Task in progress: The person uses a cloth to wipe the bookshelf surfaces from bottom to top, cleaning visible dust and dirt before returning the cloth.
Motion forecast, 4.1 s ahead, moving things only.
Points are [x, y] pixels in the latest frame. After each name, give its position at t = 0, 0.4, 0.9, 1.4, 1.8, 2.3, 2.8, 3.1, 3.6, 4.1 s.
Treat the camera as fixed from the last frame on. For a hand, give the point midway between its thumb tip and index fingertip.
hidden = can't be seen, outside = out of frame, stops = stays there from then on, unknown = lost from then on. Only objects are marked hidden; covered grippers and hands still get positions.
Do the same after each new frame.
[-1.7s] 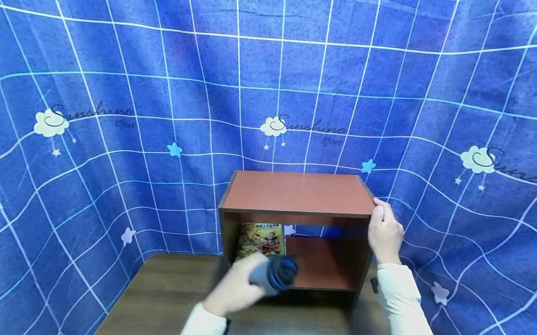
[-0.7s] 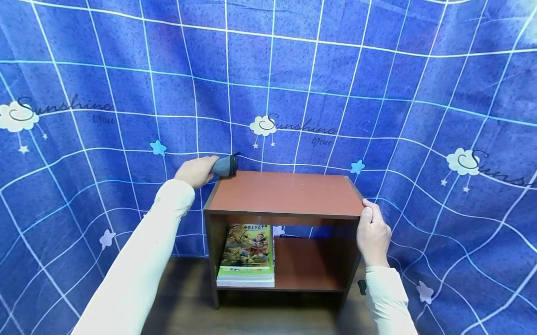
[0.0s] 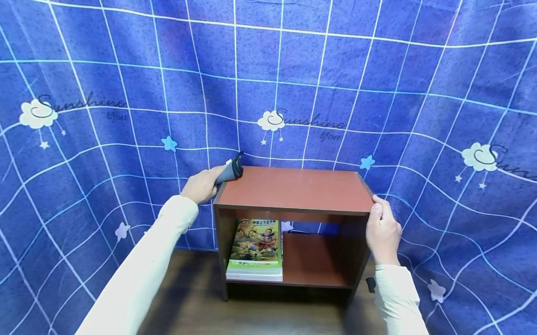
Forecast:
folded blue-gray cloth: [231, 170] [226, 178] [224, 186] [222, 190] [220, 193] [221, 196] [220, 205] [219, 208] [219, 219] [222, 255]
left hand: [218, 175] [214, 183] [209, 191] [206, 196] [203, 200] [202, 202] [201, 209] [201, 213] [204, 226] [209, 260]

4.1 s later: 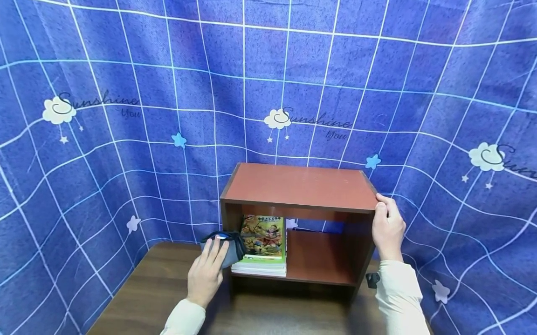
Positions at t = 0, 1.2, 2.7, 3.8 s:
folded blue-gray cloth: [228, 248] [225, 284] [230, 301] [213, 231]
left hand: [215, 253] [216, 289] [219, 302] [207, 232]

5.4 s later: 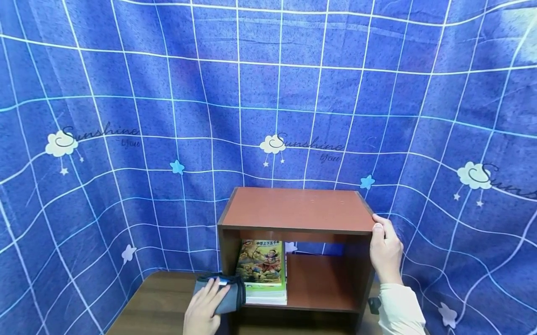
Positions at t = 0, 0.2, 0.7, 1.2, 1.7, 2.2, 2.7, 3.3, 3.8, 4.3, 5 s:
folded blue-gray cloth: [225, 293] [224, 311] [250, 322] [276, 333] [345, 326] [356, 311] [336, 308] [294, 307] [275, 308] [247, 306] [266, 290]
left hand: [215, 300] [217, 316] unknown

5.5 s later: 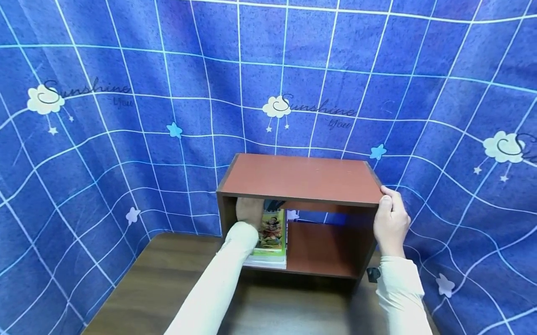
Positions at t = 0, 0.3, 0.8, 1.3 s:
folded blue-gray cloth: [273, 205] [273, 211] [294, 212] hidden
left hand: [253, 192] [257, 209] [277, 211] unknown

